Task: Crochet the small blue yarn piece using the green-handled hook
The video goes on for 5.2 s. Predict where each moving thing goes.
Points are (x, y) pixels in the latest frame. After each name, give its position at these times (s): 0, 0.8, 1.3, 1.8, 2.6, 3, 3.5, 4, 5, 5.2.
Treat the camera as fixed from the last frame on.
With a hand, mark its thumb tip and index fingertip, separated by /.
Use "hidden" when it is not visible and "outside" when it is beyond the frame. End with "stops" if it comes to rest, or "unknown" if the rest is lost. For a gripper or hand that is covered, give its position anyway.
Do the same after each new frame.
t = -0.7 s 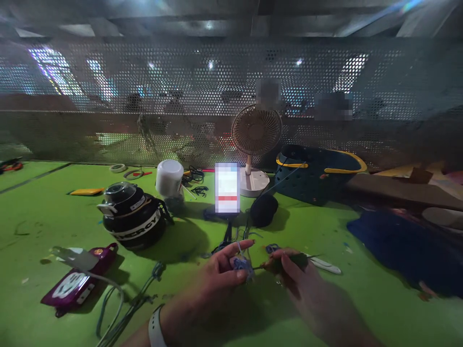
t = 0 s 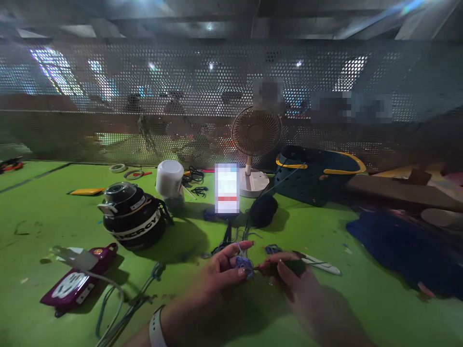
green-handled crochet hook: (291, 266) (294, 266) (294, 267) (292, 282) (294, 265) (299, 277) (294, 281) (294, 291) (290, 289) (295, 273)
left hand: (248, 272)/(250, 244) (245, 268)/(246, 242) (243, 268)/(246, 242) (248, 270)/(249, 243) (251, 271)/(249, 246) (250, 262)/(246, 241) (248, 263)/(246, 243) (247, 262)/(245, 244) (249, 264)/(230, 229) (250, 266)/(232, 232)
right hand: (275, 261)/(269, 262) (274, 263)/(270, 262) (275, 262)/(271, 265) (273, 281)/(268, 269) (272, 260)/(268, 261) (276, 273)/(270, 265) (272, 288)/(263, 277) (260, 273)/(258, 277) (266, 288)/(261, 279) (271, 267)/(265, 265)

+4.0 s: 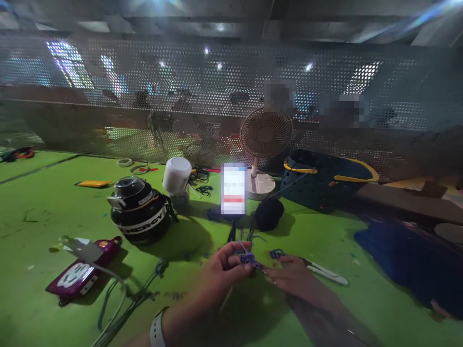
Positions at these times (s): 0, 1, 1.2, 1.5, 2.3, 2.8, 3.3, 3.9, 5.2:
small blue crochet piece: (249, 260) (249, 263) (250, 265) (250, 268) (250, 275) (249, 278) (250, 278) (250, 266) (258, 276)
green-handled crochet hook: (301, 299) (298, 297) (303, 280) (300, 273) (304, 272) (306, 273) (302, 271) (302, 300) (306, 288)
left hand: (254, 266)/(250, 247) (256, 268)/(235, 230) (256, 270)/(237, 234) (256, 273)/(243, 235) (251, 286)/(259, 248) (248, 286)/(261, 255) (253, 287)/(263, 254) (260, 274)/(236, 230) (263, 279)/(243, 229)
right hand: (265, 277)/(264, 281) (272, 293)/(267, 284) (277, 273)/(271, 269) (277, 267)/(271, 267) (286, 272)/(281, 272) (289, 274)/(284, 273) (287, 268)/(282, 270) (279, 288)/(264, 271) (278, 275)/(268, 271)

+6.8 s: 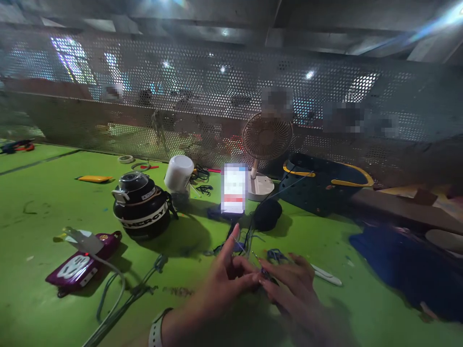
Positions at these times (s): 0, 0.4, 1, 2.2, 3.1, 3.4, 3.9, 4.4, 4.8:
green-handled crochet hook: (291, 294) (297, 295) (306, 283) (310, 275) (310, 275) (309, 274) (293, 293) (292, 297) (280, 295)
left hand: (262, 275)/(235, 228) (259, 271)/(230, 223) (259, 274)/(246, 230) (257, 275)/(245, 228) (255, 273)/(248, 228) (255, 274)/(249, 230) (257, 271)/(236, 224) (255, 267)/(226, 220) (258, 280)/(234, 230)
right hand: (269, 286)/(258, 282) (271, 278)/(263, 270) (275, 273)/(268, 265) (281, 266)/(275, 265) (283, 266)/(276, 264) (281, 265)/(275, 265) (271, 284)/(261, 273) (267, 280)/(254, 278) (271, 288)/(253, 284)

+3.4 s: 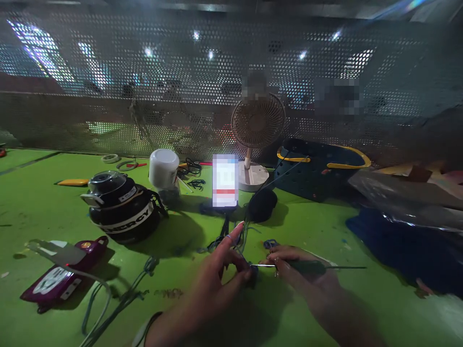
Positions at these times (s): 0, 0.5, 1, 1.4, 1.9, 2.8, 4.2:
green-handled crochet hook: (305, 267) (289, 287) (288, 292) (276, 290) (305, 283) (298, 273) (311, 278)
left hand: (249, 271)/(241, 224) (250, 268)/(228, 218) (249, 263)/(217, 216) (251, 279)/(227, 224) (245, 279)/(234, 228) (253, 285)/(241, 226) (253, 275)/(255, 274)
right hand: (276, 260)/(269, 260) (266, 280)/(255, 269) (261, 276)/(248, 275) (265, 284)/(246, 283) (275, 283)/(259, 272) (272, 266)/(264, 262) (283, 259)/(274, 255)

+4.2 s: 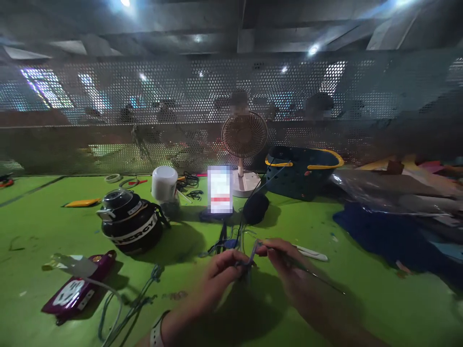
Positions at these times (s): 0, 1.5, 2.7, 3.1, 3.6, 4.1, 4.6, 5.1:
small blue crochet piece: (246, 266) (244, 271) (238, 258) (230, 261) (228, 258) (231, 258) (231, 254) (227, 256)
green-handled crochet hook: (293, 262) (278, 259) (272, 281) stops
white thread snips: (309, 253) (309, 253) hidden hidden (308, 245) (270, 258) (268, 263) (267, 265)
left hand: (246, 266)/(249, 266) (247, 259)/(245, 267) (242, 249)/(237, 255) (233, 246)/(229, 250) (227, 244)/(224, 246) (228, 244)/(227, 248) (224, 243)/(226, 244) (223, 242)/(229, 247)
right hand: (269, 248)/(261, 247) (256, 254)/(256, 258) (288, 265)/(265, 251) (294, 250)/(291, 245) (298, 244)/(300, 244) (260, 265)/(254, 243) (259, 268)/(250, 246) (262, 272)/(251, 251)

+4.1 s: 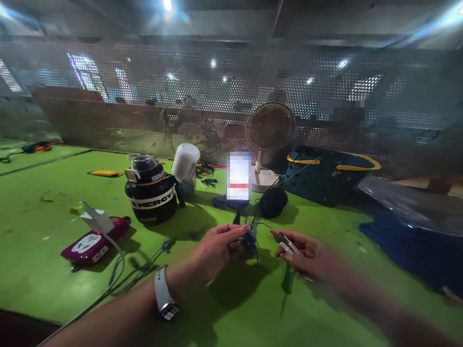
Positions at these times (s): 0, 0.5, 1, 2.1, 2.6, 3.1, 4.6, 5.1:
small blue crochet piece: (247, 242) (246, 239) (242, 240) (234, 253) (235, 251) (237, 246) (257, 246) (254, 252)
white thread snips: (291, 250) (288, 255) (286, 257) hidden hidden (264, 317) (270, 266) (279, 273)
left hand: (245, 228)/(244, 231) (240, 226)/(243, 227) (239, 226)/(246, 231) (242, 235)/(240, 239) (243, 237)/(240, 239) (239, 232)/(245, 235) (257, 238)/(249, 244) (253, 239)/(246, 243)
right hand: (279, 254)/(271, 234) (278, 258)/(267, 236) (280, 262)/(267, 241) (261, 334)/(240, 311) unknown

